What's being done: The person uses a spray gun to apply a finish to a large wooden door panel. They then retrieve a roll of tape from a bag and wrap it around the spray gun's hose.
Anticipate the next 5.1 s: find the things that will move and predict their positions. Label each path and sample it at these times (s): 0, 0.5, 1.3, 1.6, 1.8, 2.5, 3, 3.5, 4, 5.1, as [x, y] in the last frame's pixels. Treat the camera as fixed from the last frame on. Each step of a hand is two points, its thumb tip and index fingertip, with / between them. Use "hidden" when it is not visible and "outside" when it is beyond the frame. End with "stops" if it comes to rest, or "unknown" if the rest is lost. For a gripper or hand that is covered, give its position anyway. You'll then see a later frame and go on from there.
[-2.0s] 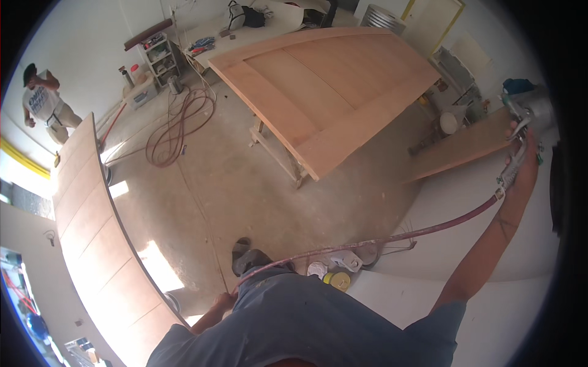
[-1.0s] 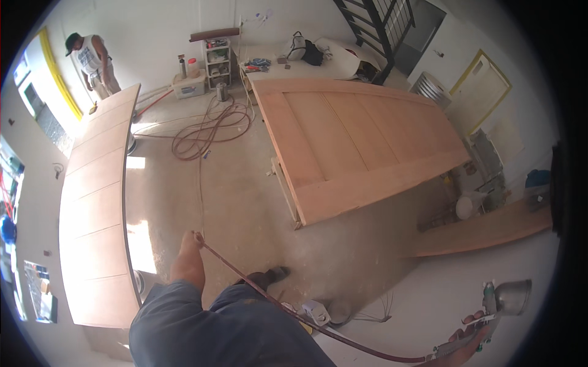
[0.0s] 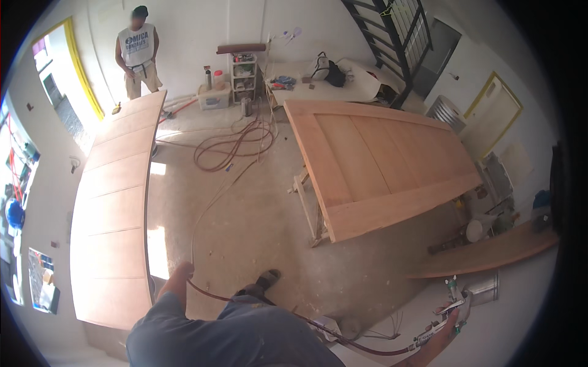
silver spray gun with metal cup: [464, 298] [471, 312] [482, 277] [518, 280] [523, 253] [425, 214] [412, 210] [394, 207] [389, 205] [384, 211]
red air hose: [299, 317] [295, 312] [370, 317] [410, 321] [416, 306] [439, 261] [437, 253] [421, 251] [421, 252] [416, 255]
left hand: [192, 275]/[191, 277] [179, 322]/[176, 322] [321, 254]/[320, 240] [362, 313]/[362, 300] [383, 287]/[384, 275] [364, 217]/[350, 203] [377, 219]/[365, 204] [345, 213]/[325, 203] [334, 213]/[316, 203] [361, 228]/[360, 213]
right hand: [456, 310]/[450, 306] [465, 318]/[459, 311] [473, 284]/[481, 273] [513, 288]/[509, 280] [520, 265]/[516, 259] [428, 231]/[422, 219] [416, 224]/[408, 213] [399, 221]/[390, 212] [394, 218]/[385, 210] [387, 225]/[381, 214]

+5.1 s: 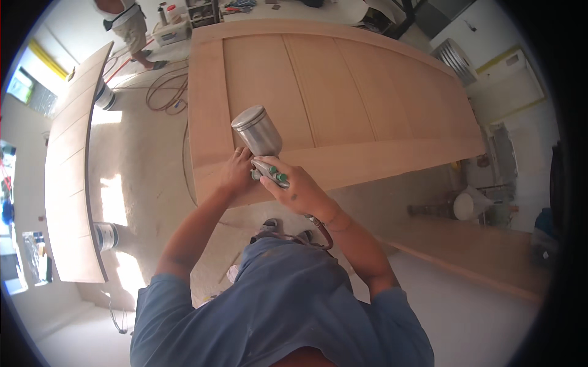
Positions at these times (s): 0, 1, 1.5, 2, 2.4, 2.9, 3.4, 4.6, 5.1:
silver spray gun with metal cup: [265, 156] [360, 176] [412, 186] [417, 178] [387, 169] [429, 172] [459, 174] [482, 174] [482, 161]
red air hose: [323, 244] [357, 264] [388, 256] [403, 236] [407, 235] [427, 217] [447, 202] [469, 179] [471, 182]
left hand: [262, 176]/[263, 154] [329, 185]/[338, 160] [378, 178]/[385, 160] [384, 161]/[384, 144] [314, 158]/[303, 142] [384, 164]/[382, 144] [430, 168]/[432, 154] [469, 158]/[469, 148] [467, 150]/[464, 139]
right hand: [265, 181]/[262, 161] [350, 193]/[355, 176] [404, 197]/[406, 186] [411, 192]/[411, 178] [386, 190]/[382, 171] [425, 187]/[425, 173] [455, 180]/[455, 174] [479, 171]/[479, 171] [480, 162]/[479, 160]

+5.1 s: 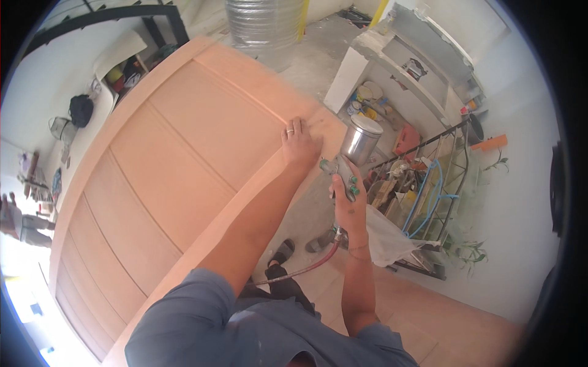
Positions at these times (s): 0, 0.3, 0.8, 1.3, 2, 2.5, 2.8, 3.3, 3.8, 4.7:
silver spray gun with metal cup: [350, 161] [312, 166] [237, 202] [173, 243] [132, 259] [129, 268] [104, 262] [109, 264] [99, 218] [92, 216]
red air hose: [305, 270] [290, 284] [281, 308] [239, 330] [194, 320] [193, 323] [164, 331] [253, 323] [205, 321] [178, 340]
left hand: [320, 137]/[300, 121] [290, 162]/[278, 157] [242, 208]/[235, 187] [180, 223]/[161, 207] [139, 252]/[121, 247] [142, 297]/[132, 290] [174, 325]/[167, 304] [213, 362]/outside outside outside
right hand: [337, 177]/[341, 161] [303, 187]/[305, 167] [239, 224]/[235, 205] [179, 263]/[174, 245] [139, 278]/[135, 263] [136, 284]/[134, 271] [107, 275]/[108, 264] [113, 278]/[113, 265] [103, 234]/[104, 222] [95, 228]/[100, 221]

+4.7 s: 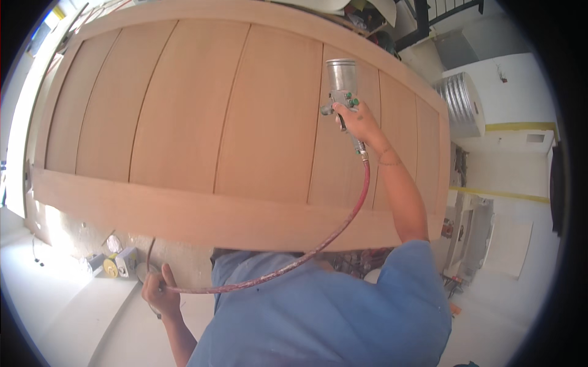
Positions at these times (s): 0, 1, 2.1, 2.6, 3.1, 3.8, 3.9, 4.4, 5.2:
silver spray gun with metal cup: [343, 96] [299, 48] [238, 117] [205, 133] [211, 19] [164, 57] [152, 81] [115, 152] [131, 17]
red air hose: [299, 262] [247, 216] [258, 294] [251, 303] [181, 204] [170, 249] [175, 272] [187, 305] [108, 177]
left hand: [164, 265]/[164, 282] [160, 279]/[158, 290] [133, 279]/[133, 290] [133, 287]/[134, 300] [108, 254]/[104, 264] [95, 250]/[93, 261] [96, 258]/[95, 269] [101, 276]/[101, 289] [76, 227]/[72, 236]
right hand: [335, 105]/[334, 104] [286, 53]/[287, 49] [236, 135]/[236, 123] [207, 152]/[206, 139] [201, 31]/[207, 24] [159, 71]/[164, 63] [148, 95]/[153, 86] [113, 166]/[118, 154] [125, 29]/[132, 19]

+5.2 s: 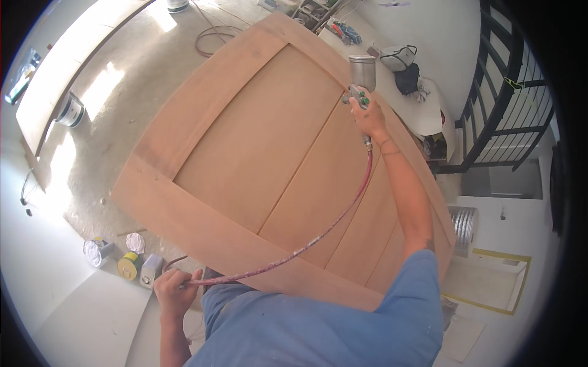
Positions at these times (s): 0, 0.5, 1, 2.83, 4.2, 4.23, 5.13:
silver spray gun with metal cup: [360, 91] [330, 133] [259, 205] [165, 134] [165, 177] [163, 188] [222, 238]
red air hose: [299, 252] [299, 300] [294, 333] [278, 297] [251, 319] [252, 321] [221, 344]
left hand: [199, 274]/[188, 282] [183, 272]/[174, 283] [183, 303]/[177, 314] [172, 290]/[168, 302] [193, 291]/[187, 280] [189, 280]/[183, 267] [209, 194]/[194, 160]
right hand: [351, 99]/[353, 89] [327, 150]/[322, 136] [265, 224]/[252, 204] [173, 148]/[165, 137] [174, 199]/[160, 177] [176, 209]/[162, 186] [216, 262]/[217, 234]

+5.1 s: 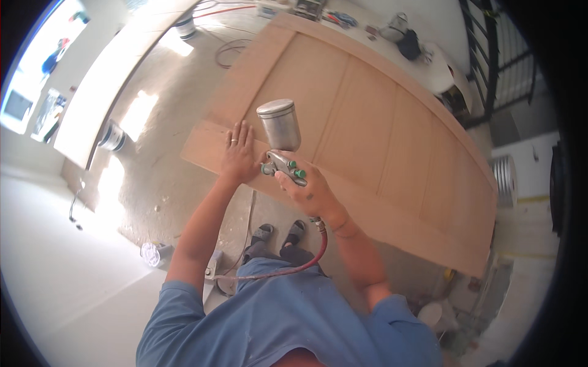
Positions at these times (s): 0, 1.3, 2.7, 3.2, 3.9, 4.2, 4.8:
silver spray gun with metal cup: [282, 154] [418, 239] [464, 254] [477, 249] [480, 236] [488, 227] [486, 199]
red air hose: [289, 271] [362, 305] [437, 264] [458, 263] [462, 257] [471, 245] [480, 229]
left hand: [262, 151]/[246, 126] [385, 233]/[395, 211] [446, 242]/[453, 234] [464, 232]/[468, 220] [465, 216]/[470, 205] [469, 202]/[471, 188] [468, 160]/[466, 145]
right hand: [280, 174]/[277, 155] [410, 251]/[412, 236] [459, 253]/[461, 251] [474, 249]/[475, 246] [477, 237]/[478, 233] [485, 227]/[485, 224] [484, 203]/[483, 198]

